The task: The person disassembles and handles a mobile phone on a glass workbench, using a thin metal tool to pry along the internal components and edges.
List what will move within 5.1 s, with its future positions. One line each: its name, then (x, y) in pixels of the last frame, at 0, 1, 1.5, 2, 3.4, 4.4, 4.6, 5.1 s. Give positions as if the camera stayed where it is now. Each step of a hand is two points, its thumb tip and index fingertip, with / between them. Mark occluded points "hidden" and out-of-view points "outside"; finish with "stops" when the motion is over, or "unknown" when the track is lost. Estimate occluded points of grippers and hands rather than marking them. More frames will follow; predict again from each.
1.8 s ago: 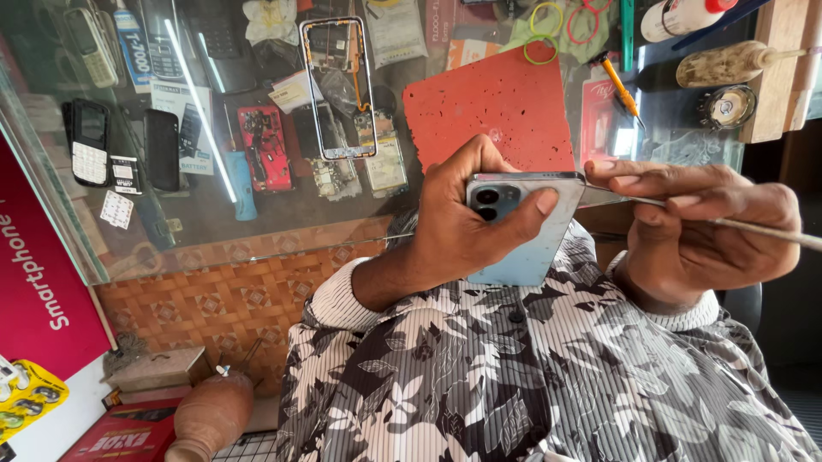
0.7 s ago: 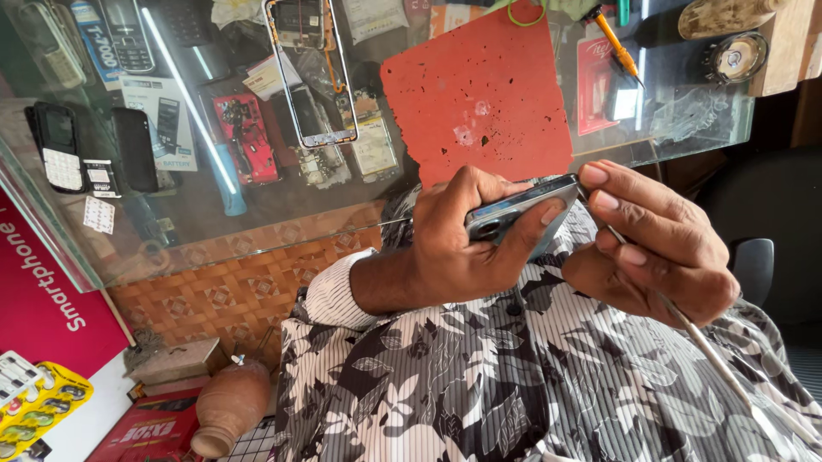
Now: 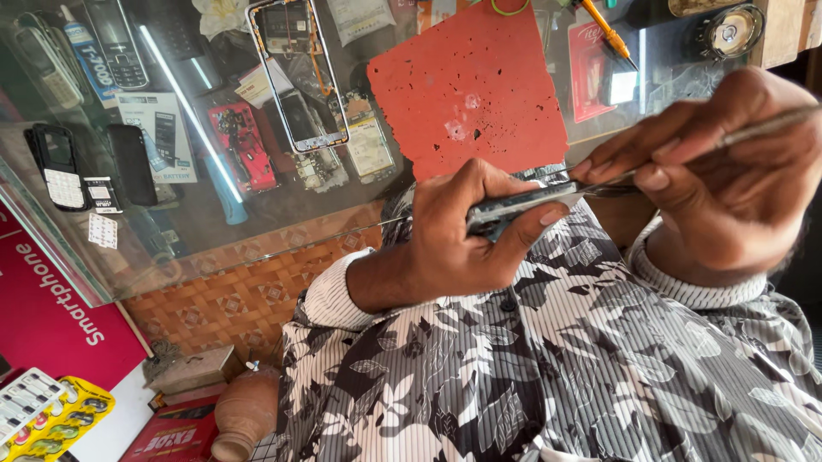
light blue smartphone: (524, 208) (498, 196) (497, 197) (495, 200) (499, 196) (499, 192) (494, 191) (491, 180)
thin metal pry tool: (713, 145) (623, 41) (654, 66) (663, 82) (666, 111) (650, 140) (628, 156) (639, 166)
left hand: (556, 214)/(520, 198) (507, 143)/(527, 104) (512, 151)/(523, 110) (512, 148)/(522, 109) (506, 150)/(511, 120) (527, 130)/(511, 121) (514, 124)/(505, 116) (509, 118)/(483, 123)
right hand: (654, 148)/(676, 145) (569, 83)/(583, 79) (565, 99)/(584, 106) (566, 110)/(584, 114) (568, 126)/(577, 132) (556, 155)/(569, 161) (545, 175)/(554, 178) (544, 194)/(553, 190)

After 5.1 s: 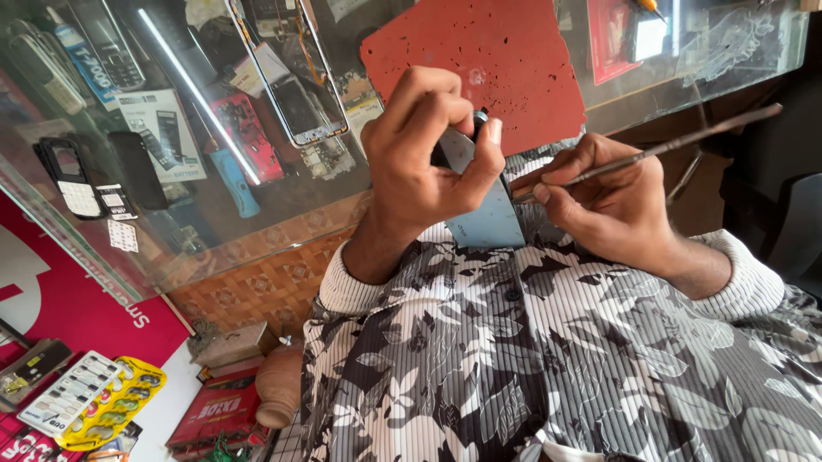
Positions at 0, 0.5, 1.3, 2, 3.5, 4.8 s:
light blue smartphone: (478, 186) (481, 58) (468, 60) (471, 54) (456, 76) (463, 100)
thin metal pry tool: (649, 153) (593, 86) (647, 109) (635, 88) (631, 65) (706, 76)
left hand: (493, 116)/(464, 125) (438, 44)/(419, 52) (438, 55)/(400, 36) (430, 52)/(393, 43) (485, 84)/(476, 90) (505, 105)/(467, 101)
right hand: (544, 187)/(553, 183) (535, 74)/(553, 78) (567, 84)/(578, 88) (581, 73)/(592, 82) (548, 65)/(557, 64) (586, 54)/(599, 45)

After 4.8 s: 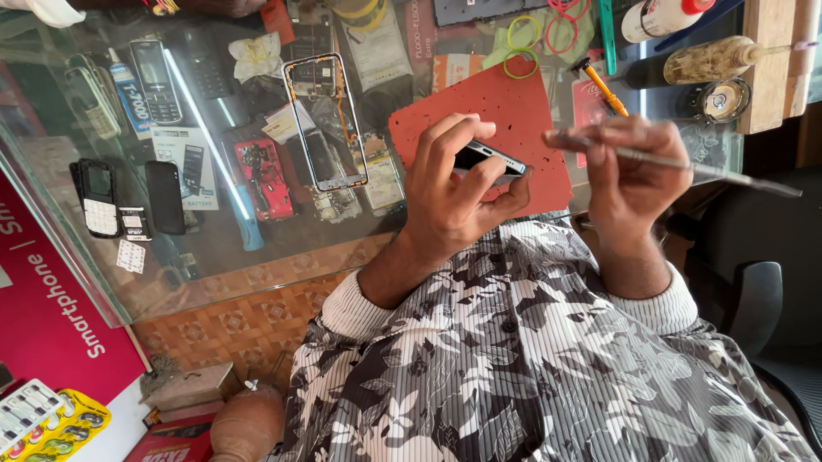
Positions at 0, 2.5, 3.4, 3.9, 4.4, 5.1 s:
light blue smartphone: (491, 159) (418, 149) (429, 147) stops
thin metal pry tool: (681, 164) (493, 141) stops
black smartphone: hidden (531, 22) (485, 62) (489, 61) (496, 67) (494, 68)
left hand: (522, 167)/(496, 160) (459, 163)/(412, 159) (470, 160)/(429, 153) stops
right hand: (586, 138)/(596, 133) (557, 60)/outside (494, 115)/(496, 38) (494, 116)/(499, 41) (498, 126)/(581, 9) (503, 129)/(563, 10)

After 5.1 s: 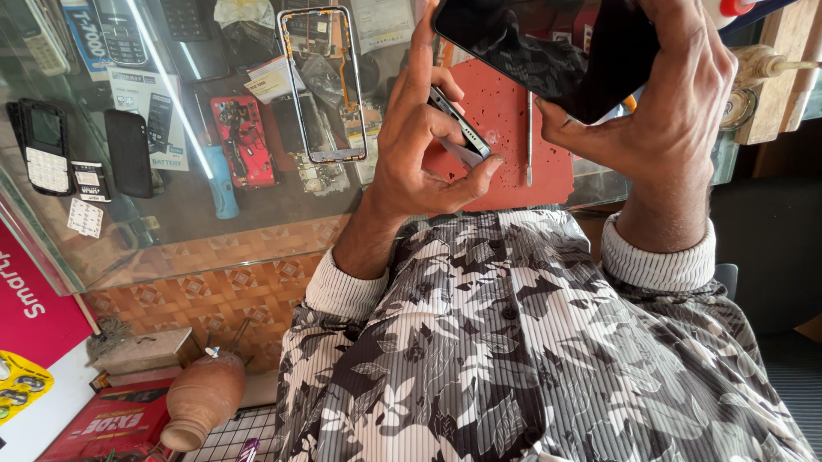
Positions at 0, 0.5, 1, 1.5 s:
left hand: (497, 149)/(453, 138) (502, 150)/(461, 138) (501, 149)/(470, 137) (506, 153)/(470, 146)
right hand: (539, 116)/outside (542, 111)/outside (541, 110)/outside (540, 111)/(625, 12)

